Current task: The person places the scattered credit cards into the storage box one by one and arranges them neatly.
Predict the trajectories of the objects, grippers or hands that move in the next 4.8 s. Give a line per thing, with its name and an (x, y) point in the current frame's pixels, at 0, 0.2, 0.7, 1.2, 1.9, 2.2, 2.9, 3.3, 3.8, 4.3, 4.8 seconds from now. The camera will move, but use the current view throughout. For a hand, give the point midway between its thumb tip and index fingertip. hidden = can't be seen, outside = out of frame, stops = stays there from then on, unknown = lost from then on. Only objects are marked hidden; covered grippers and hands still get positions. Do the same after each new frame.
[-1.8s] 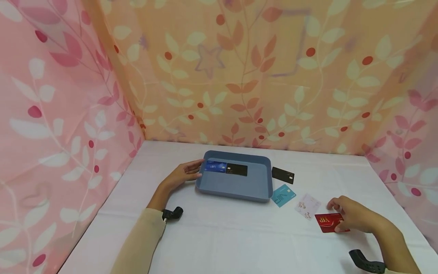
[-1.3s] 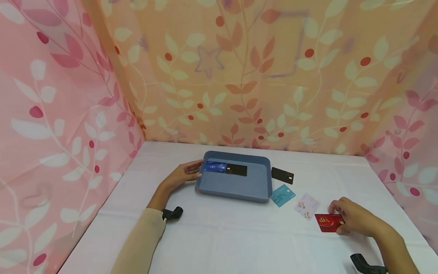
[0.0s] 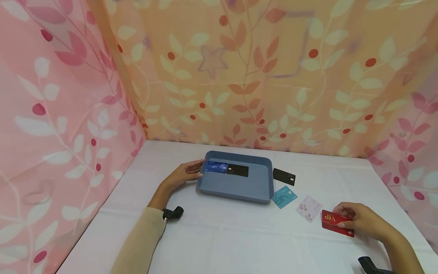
red VIP card: (337, 223) (338, 222) (336, 216) (326, 209) (310, 202) (306, 197) (292, 184) (286, 178) (279, 171) (269, 167) (261, 165)
right hand: (336, 221) (336, 218) (336, 211) (327, 203) (314, 197) (309, 192) (296, 181) (290, 173) (281, 165) (273, 162) (265, 161)

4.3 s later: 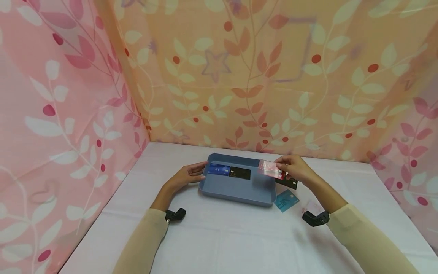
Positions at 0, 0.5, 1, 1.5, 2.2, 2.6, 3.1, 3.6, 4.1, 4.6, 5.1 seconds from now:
red VIP card: (271, 170) (263, 168) (258, 168) (253, 171) (252, 173) stops
right hand: (275, 165) (267, 164) (261, 164) (256, 166) (254, 168) (254, 169) stops

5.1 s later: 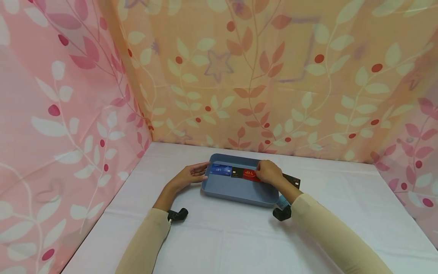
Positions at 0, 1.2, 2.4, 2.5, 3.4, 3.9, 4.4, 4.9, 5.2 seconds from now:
right hand: (256, 172) (274, 174) (308, 197) (309, 197) (315, 212) (315, 215) (315, 214) (317, 212) (320, 208)

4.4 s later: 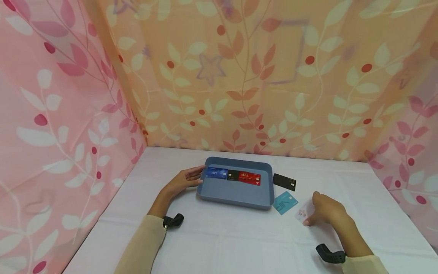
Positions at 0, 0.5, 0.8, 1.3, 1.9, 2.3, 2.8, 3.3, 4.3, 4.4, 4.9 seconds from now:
white floral card: (306, 212) (308, 215) (310, 215) (311, 207) (304, 192) (294, 189) (282, 188) (271, 188) (241, 180) (238, 181) (226, 182)
right hand: (310, 214) (312, 213) (316, 209) (318, 200) (315, 189) (306, 185) (296, 186) (284, 187) (252, 178) (249, 179) (235, 180)

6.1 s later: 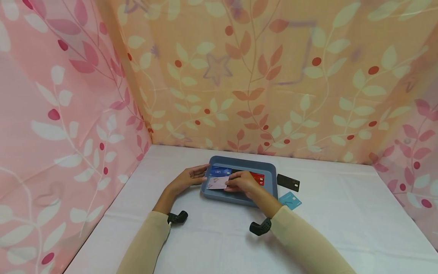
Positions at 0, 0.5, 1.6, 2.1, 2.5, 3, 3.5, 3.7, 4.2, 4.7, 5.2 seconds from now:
right hand: (226, 181) (225, 184) (225, 185) (225, 185) (225, 182) (237, 175) (260, 174) (269, 175) (289, 172) (296, 173) (297, 180)

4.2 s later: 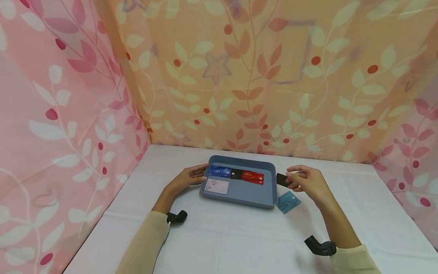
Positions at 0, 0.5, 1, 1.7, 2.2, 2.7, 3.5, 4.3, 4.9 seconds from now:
black chip card: (283, 180) (283, 180) (287, 181) (288, 181) (288, 181) (290, 180) (293, 178) (296, 178) (296, 170)
right hand: (288, 172) (295, 173) (297, 179) (297, 185) (298, 186) (300, 185) (305, 182) (308, 180) (306, 171)

